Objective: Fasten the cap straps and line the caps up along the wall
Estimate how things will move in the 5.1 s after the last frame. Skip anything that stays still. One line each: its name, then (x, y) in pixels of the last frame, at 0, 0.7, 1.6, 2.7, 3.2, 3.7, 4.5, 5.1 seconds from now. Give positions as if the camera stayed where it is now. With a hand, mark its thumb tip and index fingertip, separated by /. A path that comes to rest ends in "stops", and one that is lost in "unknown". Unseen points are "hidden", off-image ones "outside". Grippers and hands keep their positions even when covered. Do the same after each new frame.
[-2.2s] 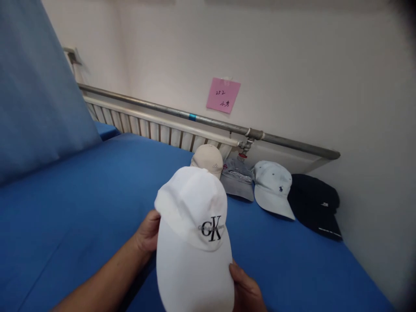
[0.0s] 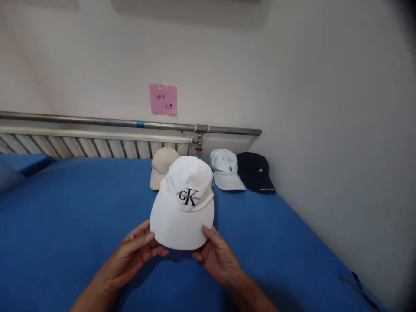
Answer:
white CK baseball cap: (183, 203) (160, 185) (126, 159) (131, 167) stops
left hand: (156, 231)/(165, 218) (145, 223)/(148, 210) (119, 181)/(117, 175) (118, 183)/(118, 183) (134, 180)/(127, 173) (137, 183)/(135, 177) (187, 222)/(191, 215) (173, 207)/(170, 196)
right hand: (200, 224)/(194, 219) (192, 231)/(187, 226) (179, 247)/(175, 245) unknown

